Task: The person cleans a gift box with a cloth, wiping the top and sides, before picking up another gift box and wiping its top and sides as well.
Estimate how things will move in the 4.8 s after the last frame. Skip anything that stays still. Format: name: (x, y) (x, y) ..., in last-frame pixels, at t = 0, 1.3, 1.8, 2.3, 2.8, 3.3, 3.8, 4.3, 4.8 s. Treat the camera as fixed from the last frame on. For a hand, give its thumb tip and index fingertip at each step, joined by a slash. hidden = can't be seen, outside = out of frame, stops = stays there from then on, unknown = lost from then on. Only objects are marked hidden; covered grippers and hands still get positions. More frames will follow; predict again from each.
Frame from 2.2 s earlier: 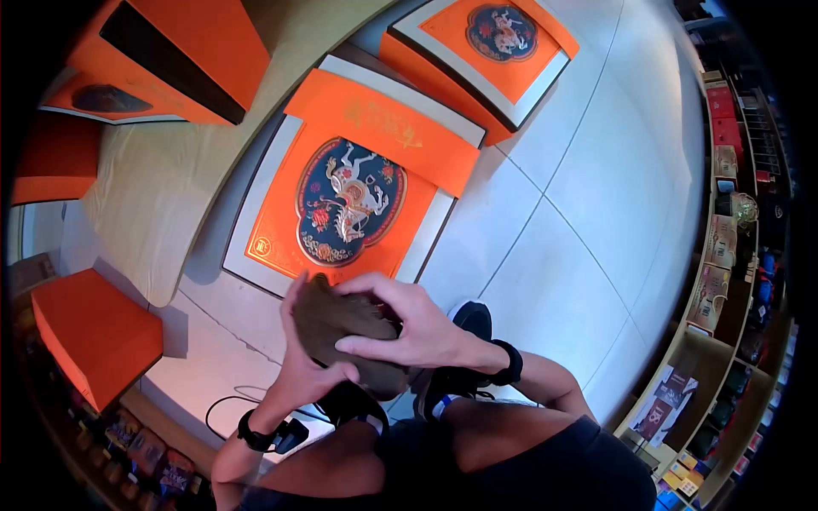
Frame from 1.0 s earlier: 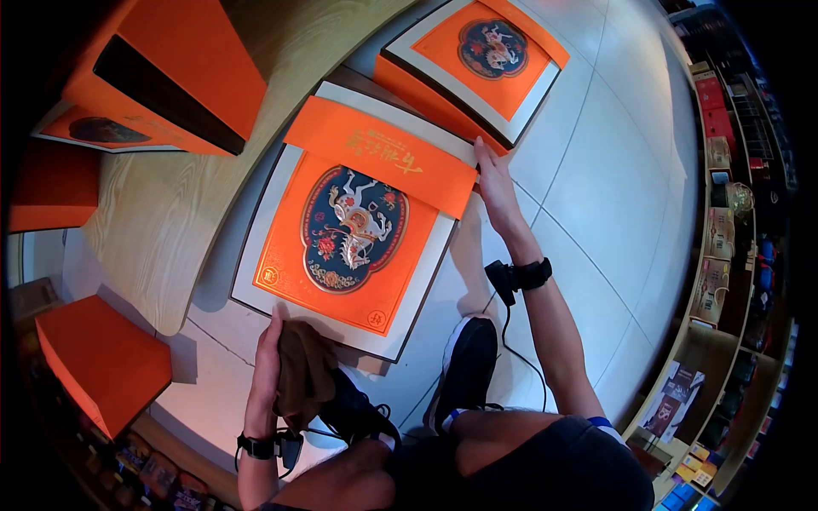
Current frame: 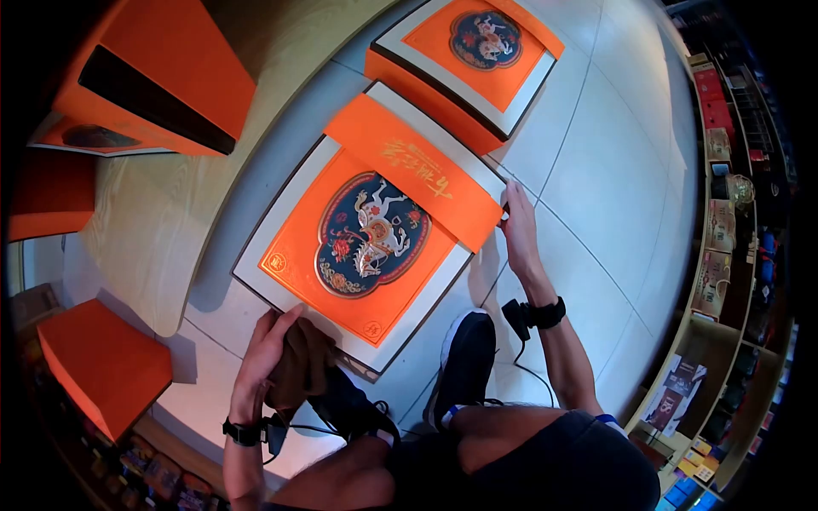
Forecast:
orange gift box with horse emblem: (372, 227) (379, 231) (405, 222) stops
brown cleaning cloth: (302, 365) (270, 301) (292, 273) (284, 268) (323, 305) (329, 317) (330, 319) stops
left hand: (296, 301)/(297, 303) (283, 251)/(281, 247) (299, 222)/(310, 213) (278, 237)/(274, 236) (313, 291)/(310, 267) (328, 293)/(330, 278) (327, 295)/(328, 278) (328, 297)/(325, 285) (328, 303)/(326, 285)
right hand: (512, 178)/(496, 187) (503, 255)/(494, 262) (519, 256)/(509, 267) (512, 243)/(530, 226) (340, 311)/(332, 252) (344, 306)/(334, 252) (348, 306)/(334, 252) stops

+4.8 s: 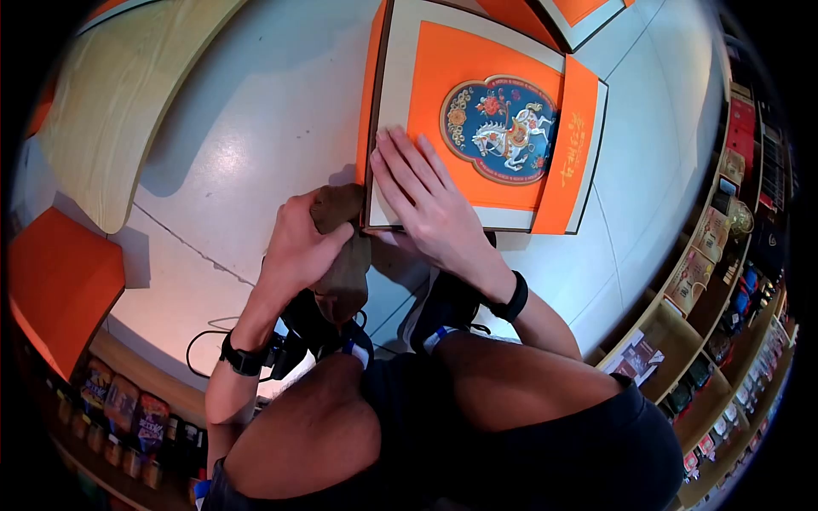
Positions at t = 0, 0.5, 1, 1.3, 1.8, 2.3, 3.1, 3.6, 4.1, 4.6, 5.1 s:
brown cleaning cloth: (343, 253) (343, 256) (358, 259) (362, 262) (355, 270) (347, 152) (346, 162) (346, 178) (346, 195) (343, 217) (336, 230)
left hand: (344, 223)/(338, 193) (358, 216)/(348, 200) (368, 194)/(353, 183) (365, 200)/(352, 193) (356, 222)/(343, 208) (359, 133)/(365, 101) (350, 173)/(374, 125) (344, 193)/(372, 140) (350, 208)/(374, 160) (357, 227)/(371, 185) (338, 226)/(338, 187)
right hand: (380, 230)/(378, 153) (390, 229)/(379, 158) (401, 210)/(383, 156) (403, 208)/(384, 156) (400, 217)/(385, 157) (408, 204)/(386, 156) (402, 218)/(386, 161) (406, 213)/(389, 161) (408, 205)/(391, 156) unknown

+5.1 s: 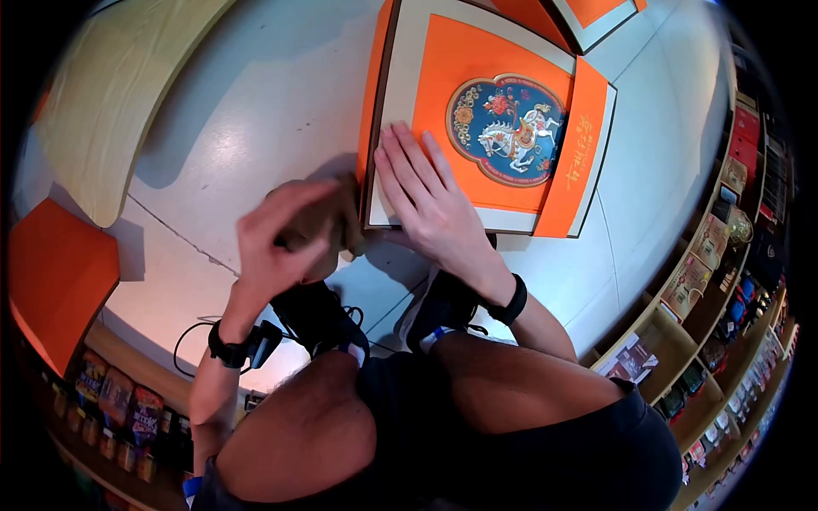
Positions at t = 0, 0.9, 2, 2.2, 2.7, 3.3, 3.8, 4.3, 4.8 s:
brown cleaning cloth: (322, 226) (336, 199) (340, 212) (342, 214) (343, 216) (337, 209) (333, 190) stops
left hand: (324, 222)/(325, 180) (340, 164)/(340, 134) (348, 182)/(343, 150) (350, 184)/(343, 149) (350, 193)/(347, 155) (346, 201)/(348, 162) (333, 149)/(334, 116) (349, 139)/(353, 114) (347, 152)/(349, 128)

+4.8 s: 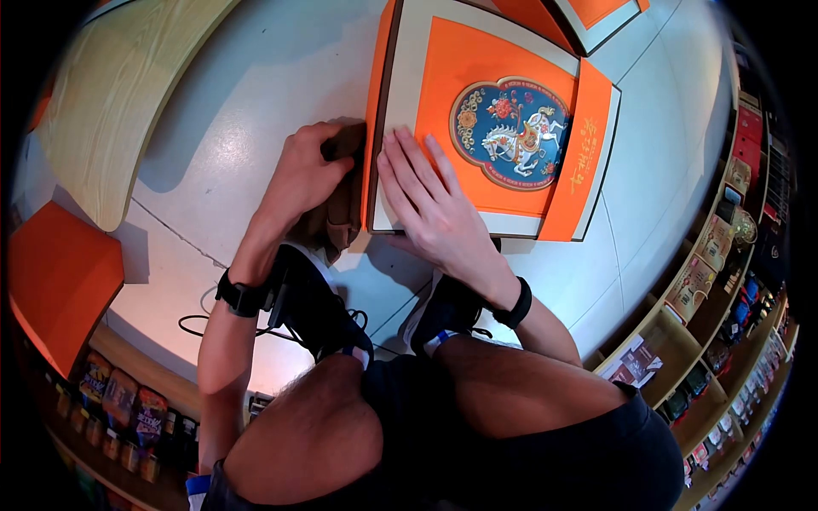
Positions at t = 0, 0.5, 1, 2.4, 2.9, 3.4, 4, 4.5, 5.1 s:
brown cleaning cloth: (335, 199) (338, 202) (345, 199) (348, 195) (324, 185) (383, 236) (360, 223) (324, 195) (380, 182)
left hand: (346, 155)/(348, 131) (347, 160)/(344, 136) (350, 169)/(349, 142) (353, 200)/(368, 151) (320, 198)/(329, 158) (383, 263)/(371, 169) (301, 213)/(314, 165) (317, 213)/(263, 140) (357, 279)/(327, 135)

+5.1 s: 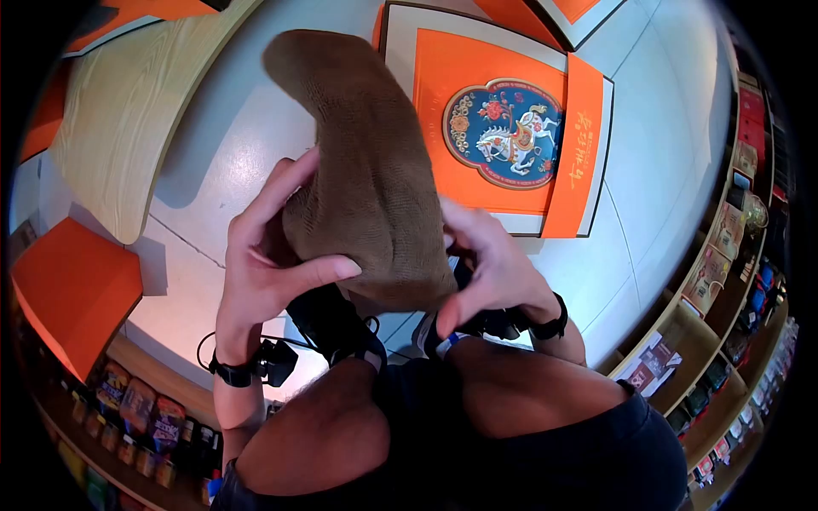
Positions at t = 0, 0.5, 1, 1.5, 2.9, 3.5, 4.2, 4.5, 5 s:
brown cleaning cloth: (371, 185) (409, 200) (427, 195) (391, 221) (375, 251) (310, 168) (346, 159) (351, 163) (351, 168)
left hand: (354, 277)/(321, 145) (327, 262)/(321, 154) (335, 315)/(372, 210) (317, 288)/(313, 200) (358, 273)/(340, 198) (277, 168)/(280, 133) (357, 136)/(360, 128) (356, 150)/(362, 132) (354, 162)/(360, 140)
right hand: (411, 331)/(382, 253) (439, 308)/(427, 273) (468, 341)/(439, 305) (454, 283)/(439, 222) (421, 238)/(400, 176) (379, 207)/(390, 134) (369, 227)/(389, 136) unknown

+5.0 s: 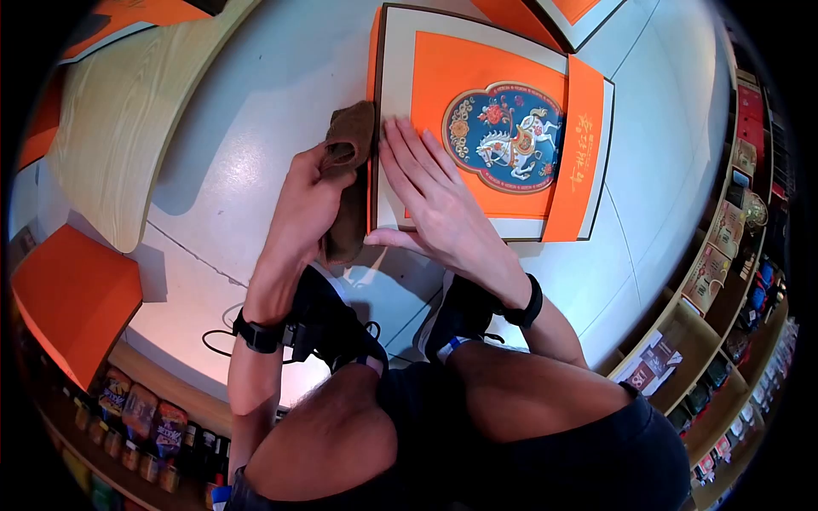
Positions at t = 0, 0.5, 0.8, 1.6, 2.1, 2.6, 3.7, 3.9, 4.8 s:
brown cleaning cloth: (349, 174) (356, 173) (358, 173) (310, 192) (300, 226) (394, 289) (330, 186) (344, 178) (354, 182)
left hand: (351, 167)/(357, 145) (368, 185)/(366, 167) (358, 193)/(367, 169) (298, 195)/(289, 162) (263, 197)/(293, 188) (348, 323)/(355, 286) (315, 152)/(312, 115) (327, 148)/(329, 109) (334, 160)/(353, 115)

